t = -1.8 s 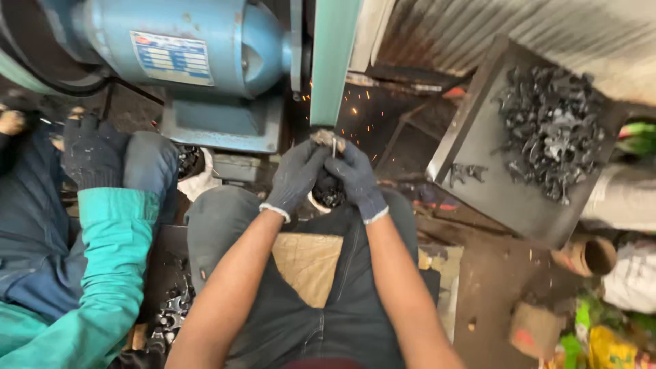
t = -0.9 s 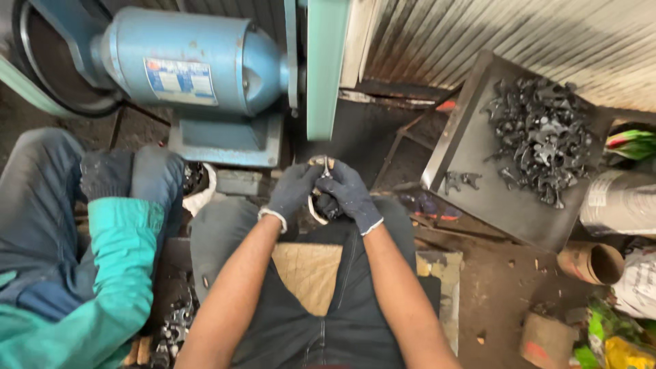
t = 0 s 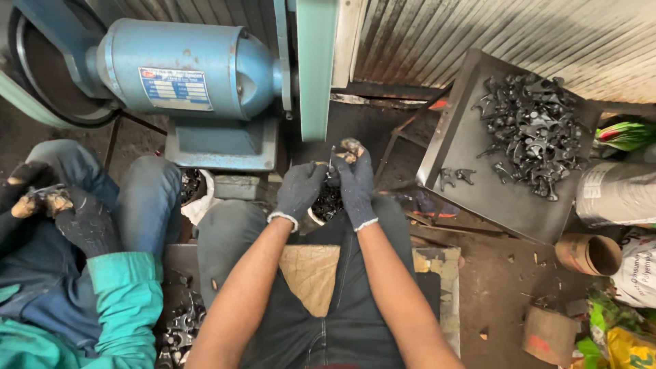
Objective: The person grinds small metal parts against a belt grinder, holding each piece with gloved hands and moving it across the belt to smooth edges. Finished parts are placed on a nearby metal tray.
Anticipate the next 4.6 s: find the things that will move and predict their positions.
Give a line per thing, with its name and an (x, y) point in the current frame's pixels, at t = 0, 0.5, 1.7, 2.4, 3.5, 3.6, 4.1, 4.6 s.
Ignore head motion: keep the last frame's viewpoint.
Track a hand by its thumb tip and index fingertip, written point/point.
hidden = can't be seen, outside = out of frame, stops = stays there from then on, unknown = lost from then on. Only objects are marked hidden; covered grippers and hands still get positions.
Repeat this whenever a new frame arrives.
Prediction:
small forked metal part: (464, 175) (464, 175) (329, 166) (331, 151) (339, 163) (334, 164) (313, 152) (327, 152)
left hand: (326, 163)/(322, 169) (322, 170)/(318, 174) (318, 182)/(311, 170) (327, 151)/(323, 158) (330, 170)/(317, 171) (327, 168)/(313, 171) (309, 155)/(310, 161) (322, 153)/(320, 164)
right hand: (337, 155)/(343, 140) (364, 155)/(369, 144) (332, 177)/(328, 175) (338, 156)/(335, 153) (338, 168)/(345, 157) (335, 171)/(338, 166) (321, 156)/(319, 157) (332, 159)/(329, 159)

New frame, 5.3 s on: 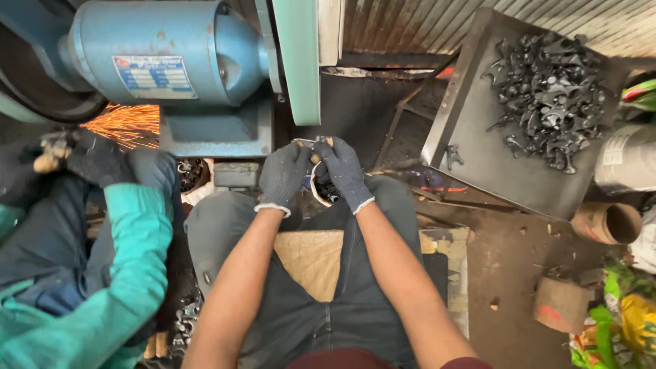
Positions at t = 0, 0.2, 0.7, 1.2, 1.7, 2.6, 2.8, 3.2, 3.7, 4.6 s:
small forked metal part: (311, 142) (308, 134) (320, 130) (337, 134) (320, 159) (319, 146) (314, 135) (318, 153) (312, 132) (341, 142)
left hand: (305, 145)/(299, 153) (303, 140)/(298, 148) (316, 137)/(313, 145) (329, 140)/(323, 144) (313, 156)/(316, 162) (311, 148)/(305, 157) (305, 140)/(300, 154) (310, 146)/(310, 157) (306, 136)/(312, 143) (324, 151)/(322, 158)
right hand: (320, 144)/(318, 146) (316, 137)/(314, 139) (332, 133)/(329, 131) (341, 142)/(344, 133) (314, 174)/(310, 150) (315, 159)/(311, 138) (309, 147)/(304, 138) (316, 168)/(311, 141) (312, 138)/(307, 131) (344, 147)/(351, 126)

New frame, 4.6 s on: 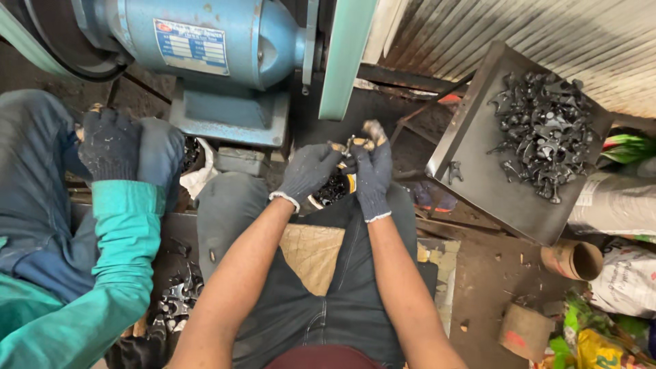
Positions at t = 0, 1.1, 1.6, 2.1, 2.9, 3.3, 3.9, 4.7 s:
small forked metal part: (454, 171) hidden hidden (336, 146) (361, 143) (338, 131) (340, 143) (345, 129)
left hand: (338, 151)/(333, 158) (369, 161)/(367, 152) (363, 158)/(366, 137) (327, 149)/(326, 150) (351, 144)/(346, 140) (336, 132)/(327, 143) (337, 140)/(332, 137) (339, 135)/(335, 138)
right hand: (356, 149)/(366, 130) (469, 152)/(477, 143) (291, 151)/(289, 137) (346, 141)/(336, 138) (362, 150)/(360, 141) (345, 133)/(340, 132) (345, 148)/(346, 144) (348, 138)/(346, 141)

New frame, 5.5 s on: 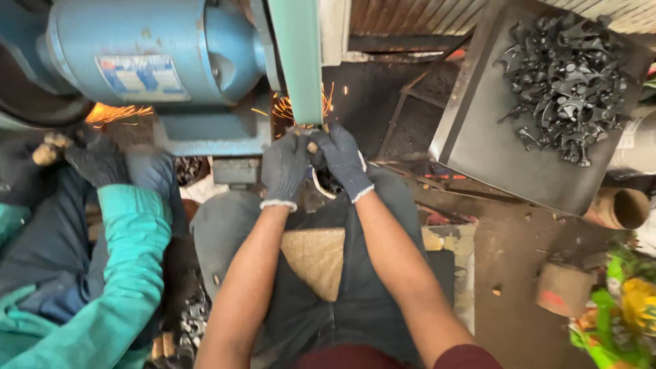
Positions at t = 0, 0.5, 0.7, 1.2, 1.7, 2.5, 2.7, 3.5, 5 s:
small forked metal part: (311, 129) (321, 125) (332, 127) (328, 143) (315, 141) (317, 136) (318, 129) (315, 129) hidden
left hand: (304, 136)/(300, 143) (316, 134)/(314, 142) (327, 133)/(325, 142) (316, 145)/(312, 146) (310, 142)/(311, 152) (309, 142)/(308, 143) (306, 133)/(304, 146) (306, 135)/(313, 144) (337, 184)/(329, 179)
right hand: (317, 135)/(316, 137) (332, 127)/(329, 127) (339, 124)/(335, 124) (323, 160)/(330, 137) (315, 154)/(309, 141) (314, 148)/(308, 134) (311, 137)/(306, 128) (313, 133)/(307, 133) (496, 45)/(523, 28)

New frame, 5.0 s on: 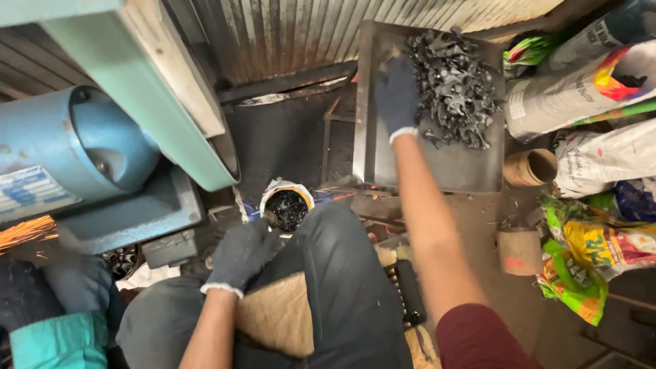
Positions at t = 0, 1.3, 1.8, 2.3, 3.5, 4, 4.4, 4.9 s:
small forked metal part: hidden (275, 208) (251, 192) (239, 185) (264, 189) (233, 185) (248, 181) (246, 193)
left hand: (275, 231)/(267, 227) (273, 227)/(268, 211) (245, 211)/(235, 207) (226, 193)/(230, 205) (258, 198)/(247, 204) (228, 190)/(236, 198) (240, 186)/(243, 196) (241, 204)/(237, 201)
right hand: (378, 67)/(395, 49) (282, 212)/(284, 190) (263, 203)/(255, 202) (245, 184)/(242, 181) (269, 190)/(267, 177) (243, 185)/(242, 183) (257, 188)/(254, 189) (255, 193)/(250, 192)

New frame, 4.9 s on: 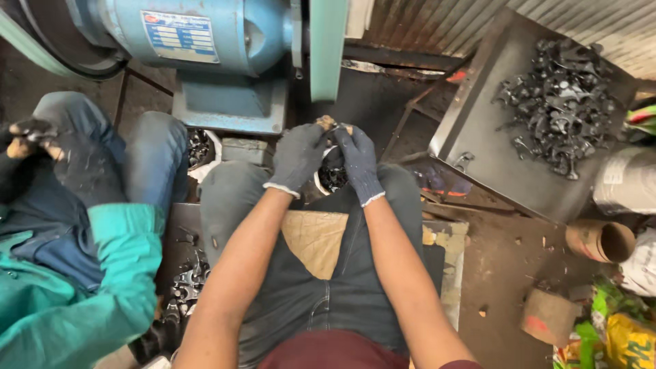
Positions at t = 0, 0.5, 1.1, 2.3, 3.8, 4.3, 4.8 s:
small forked metal part: (332, 128) (316, 124) (333, 117) (327, 133) (328, 129) (333, 125) (351, 103)
left hand: (326, 135)/(322, 132) (313, 125)/(308, 133) (327, 124)/(322, 134) (321, 131)/(321, 142) (320, 131)/(324, 137) (324, 127)/(324, 135) (336, 123)/(335, 131)
right hand: (339, 131)/(334, 130) (325, 133)/(324, 133) (343, 119)/(340, 123) (325, 145)/(320, 131) (326, 140)/(321, 128) (328, 138)/(325, 120) (348, 110)/(351, 99)

